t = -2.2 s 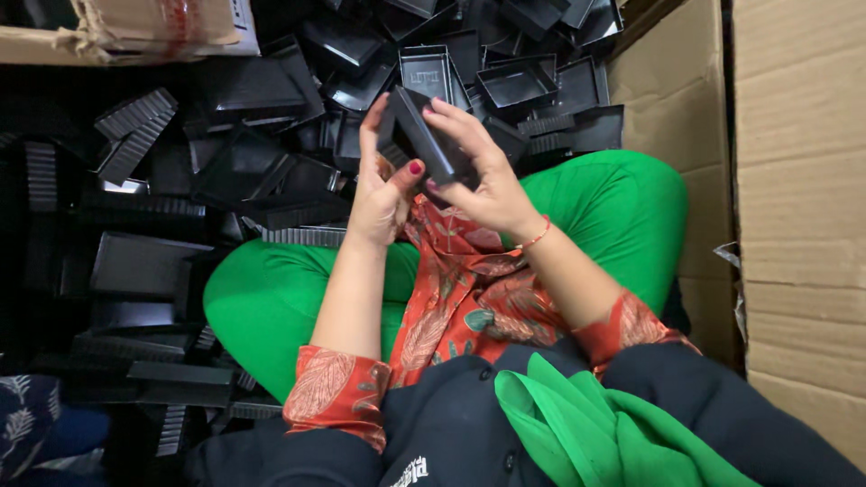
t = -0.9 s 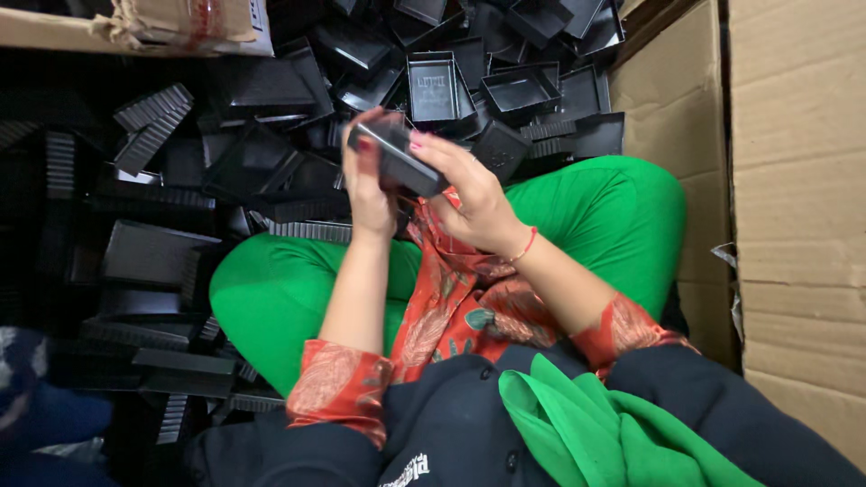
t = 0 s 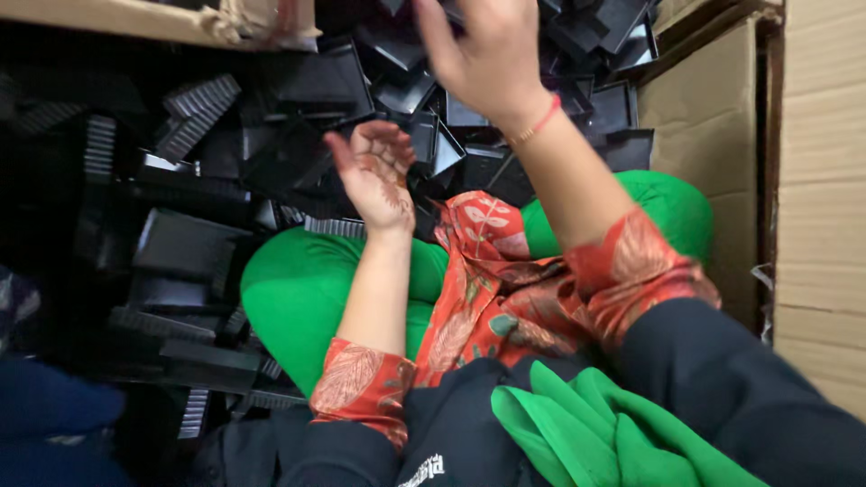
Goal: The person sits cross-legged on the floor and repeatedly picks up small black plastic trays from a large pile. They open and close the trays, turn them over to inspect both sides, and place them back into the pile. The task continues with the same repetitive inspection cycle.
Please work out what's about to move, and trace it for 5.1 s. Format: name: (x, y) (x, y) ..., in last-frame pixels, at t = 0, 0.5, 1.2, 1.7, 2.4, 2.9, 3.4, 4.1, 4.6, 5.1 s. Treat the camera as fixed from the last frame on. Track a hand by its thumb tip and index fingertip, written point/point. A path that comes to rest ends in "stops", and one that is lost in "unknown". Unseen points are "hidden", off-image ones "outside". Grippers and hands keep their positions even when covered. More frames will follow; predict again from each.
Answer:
black ribbed plastic tray: (464, 111) (464, 111) (395, 156) (443, 170) (447, 154) (441, 164) (444, 161) (437, 170) (407, 193) hidden
black plastic tray lid: hidden hidden hidden (460, 158) (454, 149) (440, 159) (445, 155) (432, 159) (403, 182) hidden
left hand: (327, 141)/(384, 133) (383, 132)/(402, 141) (338, 146)/(354, 118) (417, 149)/(422, 109) (452, 176)/(422, 115) (432, 172)/(407, 124) (446, 176)/(417, 118) (421, 161)/(406, 124) (305, 161)/(370, 157) (308, 151)/(374, 134)
right hand: (430, 15)/(439, 10) (462, 141)/(459, 111) (436, 107)/(412, 74) (474, 156)/(476, 104) (461, 186)/(449, 135) (441, 209)/(439, 139) (461, 189)/(450, 143) (433, 203)/(438, 146) (421, 216)/(424, 183) outside

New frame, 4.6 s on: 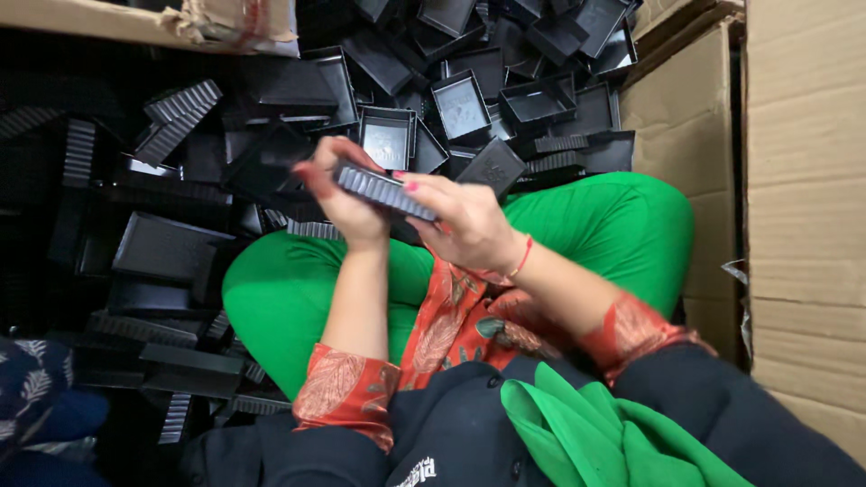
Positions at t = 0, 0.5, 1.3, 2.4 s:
shiny black plastic tray: (387, 138) (387, 138) (418, 180) (419, 160)
left hand: (294, 166)/(359, 162) (297, 157)/(364, 140) (365, 140)/(372, 148) (373, 153)/(410, 142)
right hand: (409, 220)/(410, 185) (292, 0)/outside (446, 161)/(446, 153) (430, 212)/(416, 190)

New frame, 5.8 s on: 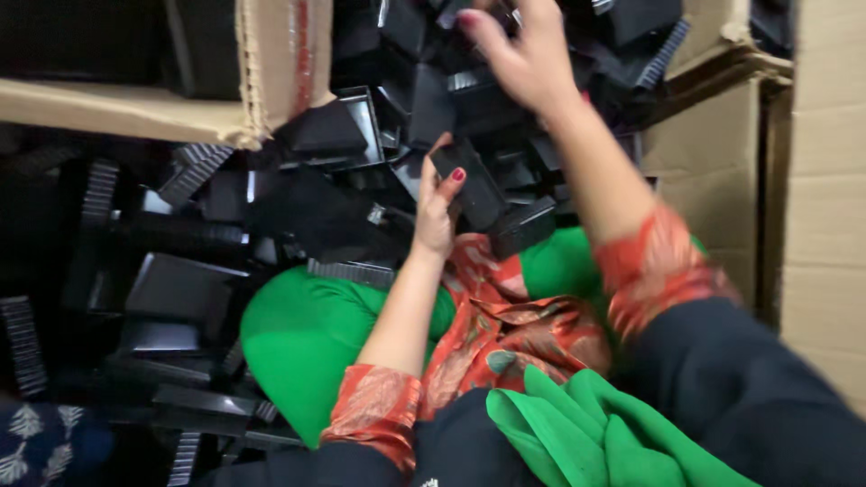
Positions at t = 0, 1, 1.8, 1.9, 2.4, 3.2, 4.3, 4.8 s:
black ribbed plastic tray case: (470, 183) (464, 173) (441, 223) (428, 230) (341, 166) hidden hidden hidden
black plastic tray: hidden (407, 162) (407, 162) (407, 162) (413, 169) (420, 179) (403, 195) (409, 189)
left hand: (459, 174)/(450, 136) (475, 212)/(455, 139) (412, 189)/(422, 182) (381, 175)/(400, 190) (343, 183)/(371, 150) (338, 159)/(376, 160) (392, 191)/(364, 146) (382, 189)/(375, 139)
right hand: (504, 26)/(501, 30) (488, 217)/(480, 181) (449, 257)/(451, 206) (433, 268)/(444, 214) (392, 211)/(366, 213) (429, 212)/(429, 183) unknown

